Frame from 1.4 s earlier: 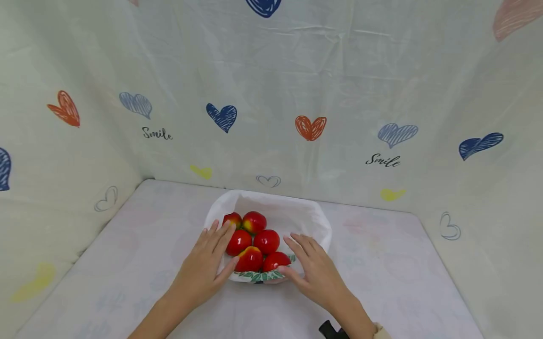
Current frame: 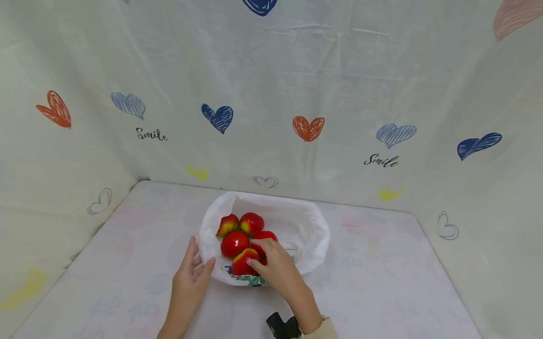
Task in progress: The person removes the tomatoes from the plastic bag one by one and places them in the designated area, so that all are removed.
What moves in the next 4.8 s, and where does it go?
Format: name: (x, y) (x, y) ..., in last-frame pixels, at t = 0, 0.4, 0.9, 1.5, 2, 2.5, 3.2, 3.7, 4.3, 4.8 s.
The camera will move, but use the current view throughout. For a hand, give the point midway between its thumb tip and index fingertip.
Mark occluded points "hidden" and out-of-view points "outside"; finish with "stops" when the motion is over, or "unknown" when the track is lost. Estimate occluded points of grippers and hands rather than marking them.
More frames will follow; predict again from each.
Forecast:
red and yellow tomato: (246, 262) (245, 262) (241, 264) (240, 265) (241, 265) (243, 263) (255, 254) (270, 251) (289, 249) (309, 249)
right hand: (246, 255) (243, 255) (238, 261) (235, 265) (236, 267) (237, 264) (250, 254) (267, 252) (289, 251) (311, 253)

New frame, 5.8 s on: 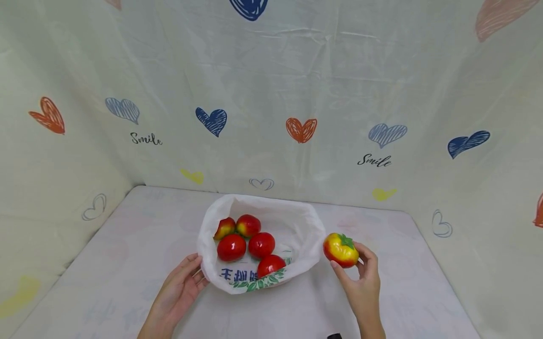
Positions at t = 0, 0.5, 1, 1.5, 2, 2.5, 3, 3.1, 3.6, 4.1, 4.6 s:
red and yellow tomato: (341, 250) (347, 251) (327, 244) (332, 257) (337, 258) (332, 251) stops
right hand: (343, 256) (349, 256) (346, 259) (326, 253) (331, 257) (335, 250) (305, 254) (299, 255) (279, 260) (274, 263) (270, 268)

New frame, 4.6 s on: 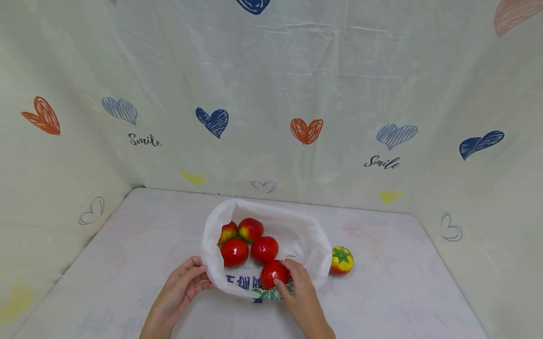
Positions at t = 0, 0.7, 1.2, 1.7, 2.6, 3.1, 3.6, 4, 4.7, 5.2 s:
red and yellow tomato: (274, 275) (273, 275) (273, 276) (273, 275) (291, 264) (317, 256) (346, 252) (360, 253) (369, 257) (370, 262)
right hand: (274, 275) (269, 282) (270, 282) (270, 281) (289, 264) (317, 256) (350, 252) (367, 254) (379, 258) (381, 264)

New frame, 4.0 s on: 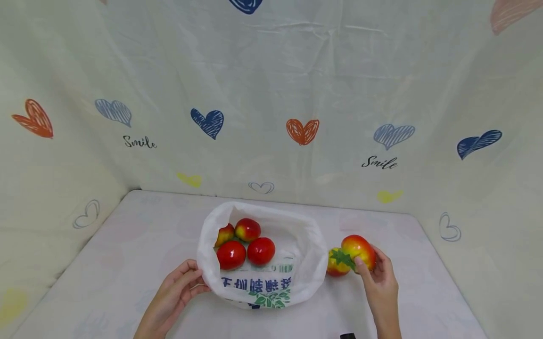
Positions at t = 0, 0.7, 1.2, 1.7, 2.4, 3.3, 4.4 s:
red and yellow tomato: (358, 254) (367, 258) (368, 263) (366, 270) (369, 267) stops
right hand: (365, 255) (378, 259) (379, 265) (379, 270) (386, 273) (381, 272) (376, 260)

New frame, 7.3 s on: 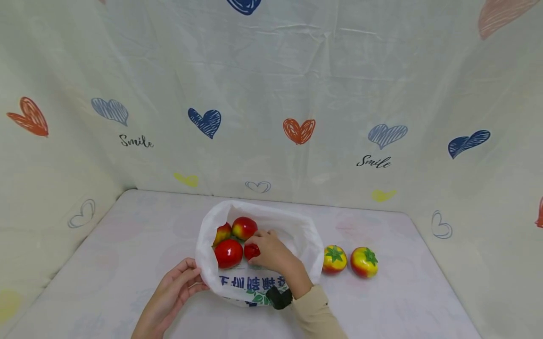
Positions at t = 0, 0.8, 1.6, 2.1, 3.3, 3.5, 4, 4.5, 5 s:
red and yellow tomato: (255, 250) (248, 251) (252, 253) (257, 248) (282, 255) (292, 259) (313, 272) (337, 274) (351, 280)
right hand: (243, 257) (242, 253) (245, 260) (246, 254) (274, 254) (285, 256) (312, 265) (335, 266) (346, 276)

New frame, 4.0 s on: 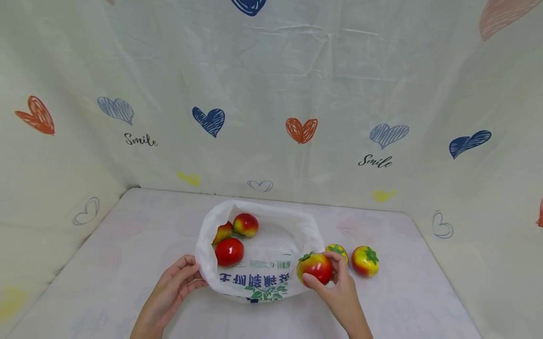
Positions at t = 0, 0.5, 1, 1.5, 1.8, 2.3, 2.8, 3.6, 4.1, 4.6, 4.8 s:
red and yellow tomato: (315, 269) (338, 271) (352, 278) (354, 282) (357, 282) stops
right hand: (314, 263) (337, 265) (348, 274) (352, 283) (355, 288) (356, 286) (360, 285) (332, 267) (297, 259) (265, 257) (258, 254)

